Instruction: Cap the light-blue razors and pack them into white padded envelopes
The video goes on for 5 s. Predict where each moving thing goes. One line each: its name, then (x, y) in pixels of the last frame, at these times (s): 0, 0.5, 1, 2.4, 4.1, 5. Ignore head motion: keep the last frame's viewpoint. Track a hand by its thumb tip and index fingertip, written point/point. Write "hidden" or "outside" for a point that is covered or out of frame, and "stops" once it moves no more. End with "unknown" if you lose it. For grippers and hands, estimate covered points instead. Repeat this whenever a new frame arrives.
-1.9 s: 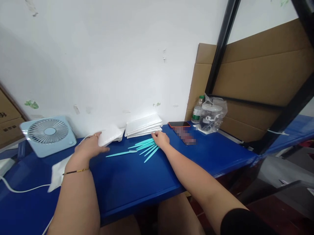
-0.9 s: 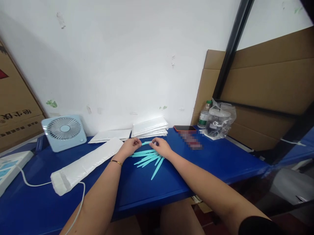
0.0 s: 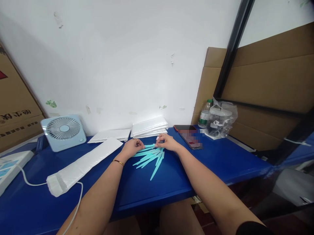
right hand: (155, 146)/(156, 145) (157, 143)/(158, 142) (159, 141)/(159, 140) (158, 145)/(159, 145) (159, 139)/(160, 139) (162, 140)/(163, 140)

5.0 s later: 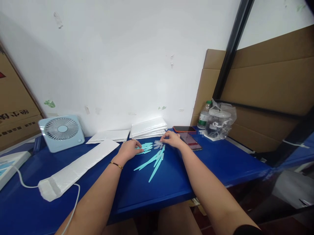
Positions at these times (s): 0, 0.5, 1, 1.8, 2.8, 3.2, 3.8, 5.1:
light-blue razor: (156, 168) (156, 168) (156, 168) (156, 168) (156, 168) (148, 158) hidden (145, 164)
light-blue razor: (148, 163) (148, 163) (148, 163) (148, 163) (142, 149) hidden hidden hidden
left hand: (143, 150)/(140, 149) (148, 155)/(144, 155) (145, 149)/(142, 151) (146, 154)/(143, 154) (145, 153)/(140, 151) (153, 160)/(150, 160) (142, 143)/(142, 147) (138, 153)/(138, 153)
right hand: (161, 141)/(161, 141) (171, 152)/(168, 151) (160, 144)/(160, 144) (157, 153)/(157, 150) (160, 145)/(160, 143) (162, 157)/(161, 155) (161, 137)/(161, 136) (162, 147)/(161, 146)

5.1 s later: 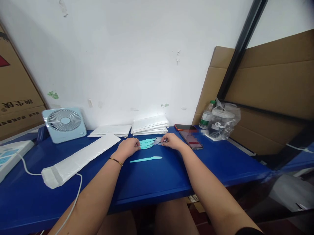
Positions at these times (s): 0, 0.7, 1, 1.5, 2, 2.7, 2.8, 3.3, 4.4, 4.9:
light-blue razor: hidden hidden hidden hidden (144, 142) (143, 147) (142, 150) (143, 153) stops
translucent razor cap: hidden hidden hidden hidden (157, 135) (153, 139) (151, 144) (152, 146) stops
left hand: (139, 148)/(139, 148) (140, 148)/(139, 147) (140, 147)/(139, 146) (141, 146)/(140, 145) (141, 145)/(140, 146) (138, 151)/(138, 152) (137, 153)/(138, 155) (140, 153)/(141, 154) (138, 141)/(137, 145) (138, 140)/(137, 145)
right hand: (163, 144)/(162, 143) (164, 140)/(162, 140) (162, 140)/(159, 140) (160, 140)/(158, 139) (160, 138)/(156, 138) (155, 145)/(151, 145) (155, 149)/(152, 150) (157, 145)/(156, 145) (159, 133)/(159, 135) (158, 136)/(157, 136)

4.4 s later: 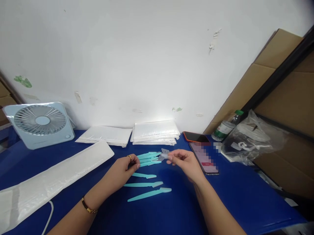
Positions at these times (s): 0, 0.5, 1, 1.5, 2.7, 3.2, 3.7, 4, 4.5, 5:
light-blue razor: (145, 164) (145, 164) (145, 164) (147, 172) (147, 182) stops
light-blue razor: hidden hidden hidden hidden hidden (142, 164) (142, 169) (143, 170) (144, 170) (145, 172)
translucent razor cap: (165, 157) (163, 160) (165, 159) (161, 171) (161, 182) stops
translucent razor cap: hidden hidden hidden hidden hidden (162, 165) (161, 167) (159, 168) stops
left hand: (140, 164)/(138, 168) (140, 164)/(138, 169) (139, 164)/(137, 168) (143, 170)/(140, 175) (144, 175)/(143, 176) (139, 167)/(141, 166) (141, 165)/(138, 171) (141, 166)/(139, 172) (140, 166)/(140, 170) (143, 167)/(143, 168)
right hand: (170, 156)/(168, 156) (168, 161)/(166, 159) (169, 161)/(166, 158) (171, 159)/(168, 157) (160, 175)/(158, 175) (166, 165)/(165, 165) (165, 169)/(162, 167) (164, 169)/(160, 169) (163, 171)/(161, 171) (161, 167)/(159, 166)

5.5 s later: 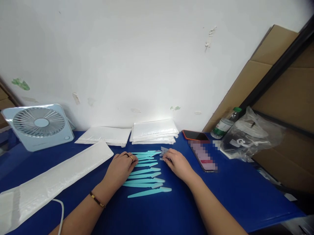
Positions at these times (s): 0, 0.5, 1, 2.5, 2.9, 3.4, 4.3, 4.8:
light-blue razor: hidden hidden hidden hidden (139, 159) (139, 165) (142, 167) (142, 167)
translucent razor cap: hidden hidden hidden hidden (164, 155) (159, 162) (154, 167) hidden
left hand: (137, 161)/(137, 164) (139, 161)/(138, 164) (143, 167)/(142, 171) (141, 162)/(139, 168) (138, 165)/(142, 162) (138, 165)/(137, 167) (138, 160)/(141, 152) (140, 160)/(147, 153)
right hand: (165, 158)/(163, 160) (163, 158)/(162, 161) (162, 162)/(160, 164) (161, 165)/(160, 165) (168, 157)/(165, 154) (162, 161)/(161, 163) (170, 154)/(168, 152) (168, 156)/(166, 155)

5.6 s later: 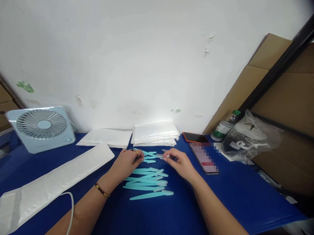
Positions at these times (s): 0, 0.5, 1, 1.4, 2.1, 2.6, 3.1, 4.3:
light-blue razor: (144, 157) (149, 169) (146, 170) hidden hidden hidden hidden hidden
light-blue razor: hidden (142, 161) (142, 162) (143, 159) (149, 161) (149, 161) (150, 162) (148, 169)
translucent razor cap: (160, 157) (159, 168) hidden hidden hidden hidden hidden hidden
left hand: (143, 158)/(143, 161) (150, 168)/(150, 170) (142, 160)/(140, 162) (144, 157)/(142, 162) (148, 159)/(145, 164) (147, 160)/(146, 164) (148, 161)/(146, 166) (146, 157)/(146, 161)
right hand: (166, 158)/(164, 158) (160, 167)/(158, 167) (166, 158)/(165, 158) (172, 160)/(166, 157) (165, 155)/(165, 155) (163, 159)/(163, 159) (165, 160)/(165, 160) (170, 159)/(166, 159)

